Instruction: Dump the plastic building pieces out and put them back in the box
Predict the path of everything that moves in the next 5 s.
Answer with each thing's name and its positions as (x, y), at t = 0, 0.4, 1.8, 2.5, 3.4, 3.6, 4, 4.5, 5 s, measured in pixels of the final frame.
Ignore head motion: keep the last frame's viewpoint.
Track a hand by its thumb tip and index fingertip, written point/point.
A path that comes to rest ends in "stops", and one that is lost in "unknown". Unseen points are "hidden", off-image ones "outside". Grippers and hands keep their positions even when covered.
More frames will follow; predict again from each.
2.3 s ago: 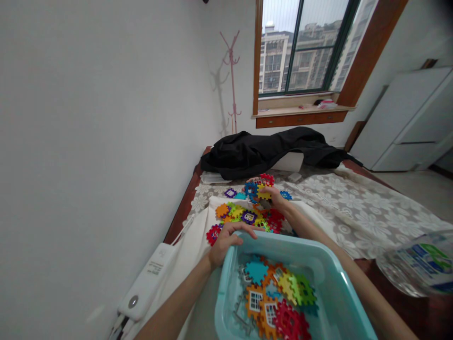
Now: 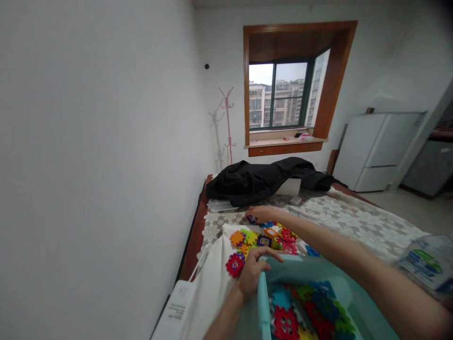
light blue plastic box: (319, 307) (321, 303) (325, 311) (330, 318) stops
handful of purple, teal and red building pieces: (252, 218) (258, 217) (260, 208) (266, 217) (265, 215) (269, 208) (280, 213) stops
right hand: (258, 221)/(246, 219) (263, 223)/(249, 216) (261, 215)/(254, 209) (269, 223)/(262, 217) (270, 223)/(263, 213) (271, 217)/(268, 207) (280, 222)/(280, 215) (284, 223)/(281, 213) (281, 219)/(282, 214)

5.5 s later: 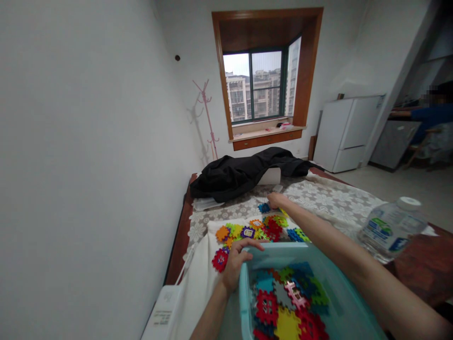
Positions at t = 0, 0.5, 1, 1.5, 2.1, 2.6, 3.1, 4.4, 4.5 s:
light blue plastic box: (304, 297) (303, 296) (305, 298) (301, 294) (297, 288) (300, 291) (302, 289) (299, 279) (298, 279)
handful of purple, teal and red building pieces: (270, 202) (267, 199) (266, 275) hidden hidden hidden hidden hidden hidden
handful of mostly blue and green building pieces: hidden hidden hidden (271, 204) (263, 206) (284, 218) (284, 220) (296, 218) (297, 226)
right hand: (265, 206)/(266, 201) (263, 204)/(263, 202) (278, 296)/(268, 290) (270, 207)/(270, 203) (264, 211)/(261, 206) (281, 223)/(275, 214) (279, 223)/(272, 213) (291, 220)/(285, 215) (293, 229)/(288, 224)

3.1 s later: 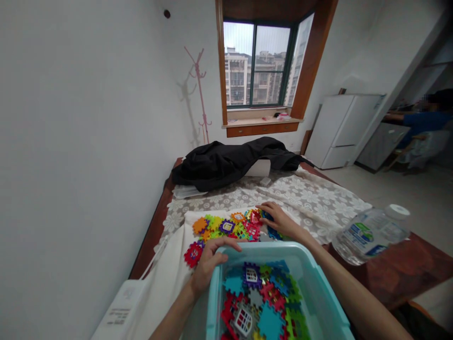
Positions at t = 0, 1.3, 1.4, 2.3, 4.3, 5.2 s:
light blue plastic box: (273, 297) (270, 287) (270, 287) (272, 290) (275, 292) (272, 312)
handful of mostly blue and green building pieces: (266, 216) (278, 216) (278, 224) (274, 225) (284, 282) hidden
left hand: (227, 260)/(236, 251) (230, 260)/(239, 252) (230, 260)/(239, 252) (230, 263)/(239, 254) (234, 267)/(245, 257) (231, 278)/(246, 269)
right hand: (260, 219)/(254, 208) (273, 217)/(267, 211) (273, 227)/(270, 221) (272, 231)/(270, 224) (345, 307)/(286, 281) (293, 272)/(280, 240)

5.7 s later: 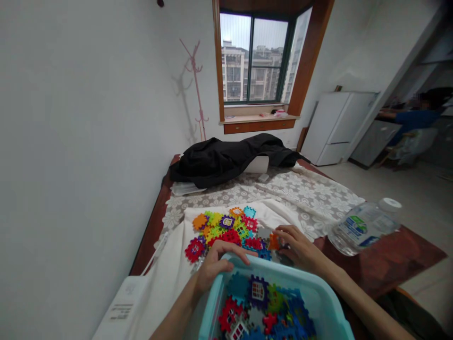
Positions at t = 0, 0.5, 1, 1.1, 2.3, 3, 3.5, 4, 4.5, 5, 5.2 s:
light blue plastic box: (273, 308) (271, 310) (271, 311) (272, 311) (275, 312) (275, 315) (276, 315) (276, 317) (278, 321) (277, 310) (277, 305)
handful of gray, orange and red building pieces: (279, 243) (280, 248) (282, 247) (279, 246) (255, 237) (256, 239) (272, 218) (281, 316) (270, 328) hidden hidden
handful of teal, green and red building pieces: hidden hidden hidden hidden hidden hidden hidden hidden (249, 229) (250, 220) (252, 220)
right hand: (283, 248)/(272, 235) (283, 264)/(274, 243) (282, 260)/(273, 239) (282, 263)/(271, 240) (251, 260)/(244, 242) (256, 248)/(250, 227) (271, 223)/(265, 206) (291, 326)/(253, 295) (296, 323)/(259, 291) (247, 222)/(248, 220) (251, 220)/(249, 217)

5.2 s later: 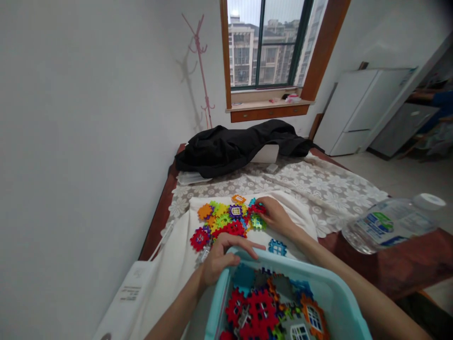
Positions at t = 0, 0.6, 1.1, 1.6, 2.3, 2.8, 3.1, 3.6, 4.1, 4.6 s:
light blue plastic box: (283, 303) (284, 293) (281, 286) (280, 283) (281, 282) (279, 287) (277, 289) (278, 297) (277, 290) (276, 283)
handful of teal, green and red building pieces: (257, 211) (256, 214) (262, 217) (263, 223) (274, 248) (278, 245) (284, 248) (240, 237) (238, 243) (241, 244)
left hand: (240, 269)/(258, 258) (250, 268)/(264, 263) (240, 269)/(249, 266) (246, 269)/(259, 270) (250, 273)/(263, 274) (248, 277)/(264, 275) (248, 283)/(266, 280) (248, 294)/(266, 282) (247, 291)/(265, 281) (241, 281)/(256, 269)
right hand: (256, 211)/(254, 208) (250, 230)/(248, 206) (258, 224)/(252, 205) (259, 228)/(256, 218) (269, 262)/(264, 243) (275, 255)/(271, 244) (284, 255)/(280, 244) (238, 248)/(223, 232) (237, 257)/(225, 234) (248, 256)/(239, 251)

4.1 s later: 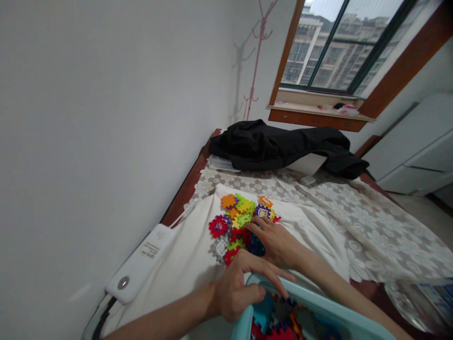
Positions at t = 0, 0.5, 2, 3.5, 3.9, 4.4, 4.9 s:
handful of teal, green and red building pieces: (253, 243) (257, 245) (301, 307) hidden hidden hidden hidden
handful of purple, orange and lime building pieces: hidden (264, 215) (264, 215) (264, 224) (259, 221) (258, 223) (261, 217)
left hand: (270, 303)/(293, 301) (265, 288)/(285, 283) (262, 279)/(278, 273) (264, 281)/(282, 276) stops
right hand: (251, 256)/(244, 229) (264, 261)/(256, 251) (296, 218)/(277, 202) (255, 238)/(250, 209) (258, 223)/(250, 210) (256, 229)/(247, 221) (264, 220)/(257, 213)

